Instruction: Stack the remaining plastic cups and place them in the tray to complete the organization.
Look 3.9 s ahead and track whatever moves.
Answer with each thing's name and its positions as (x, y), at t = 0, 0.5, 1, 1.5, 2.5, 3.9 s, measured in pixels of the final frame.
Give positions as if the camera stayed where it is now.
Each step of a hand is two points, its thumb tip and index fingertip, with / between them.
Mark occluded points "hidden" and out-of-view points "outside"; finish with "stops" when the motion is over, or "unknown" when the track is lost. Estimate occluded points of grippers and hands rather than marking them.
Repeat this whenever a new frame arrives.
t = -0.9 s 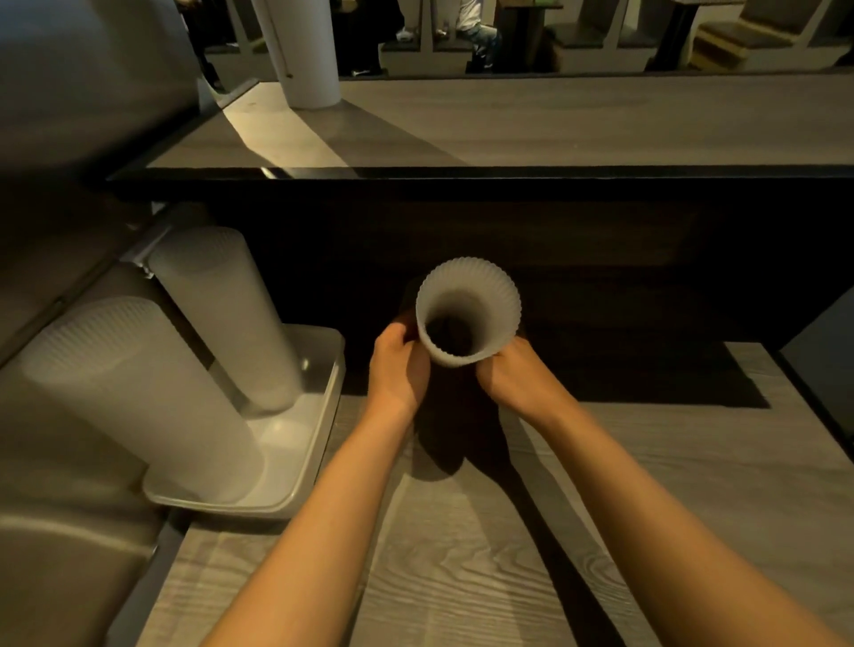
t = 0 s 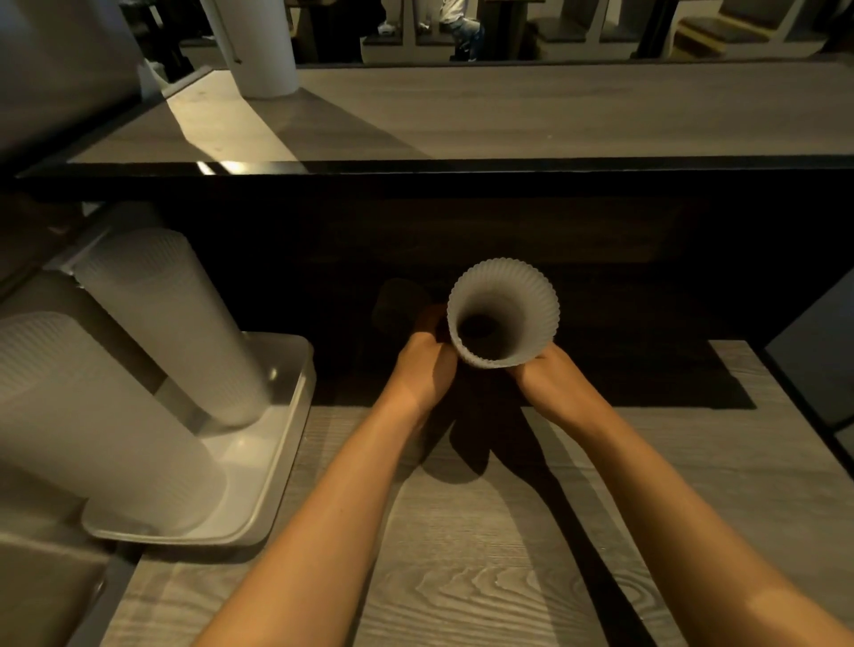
stack of ribbed translucent plastic cups: (498, 319) (513, 335) (491, 354) (452, 277) (445, 298) (436, 376)
single translucent plastic cup: (399, 308) (399, 308) (399, 308) (380, 270) (415, 374) hidden
left hand: (465, 332)/(462, 315) (484, 343)/(476, 310) (462, 380)/(464, 343) (417, 280)/(416, 264) (370, 304)/(379, 284) (392, 436)/(392, 402)
right hand: (494, 351)/(485, 345) (499, 365)/(488, 346) (488, 394)/(481, 352) (453, 307)/(451, 306) (420, 325)/(416, 305) (428, 470)/(445, 390)

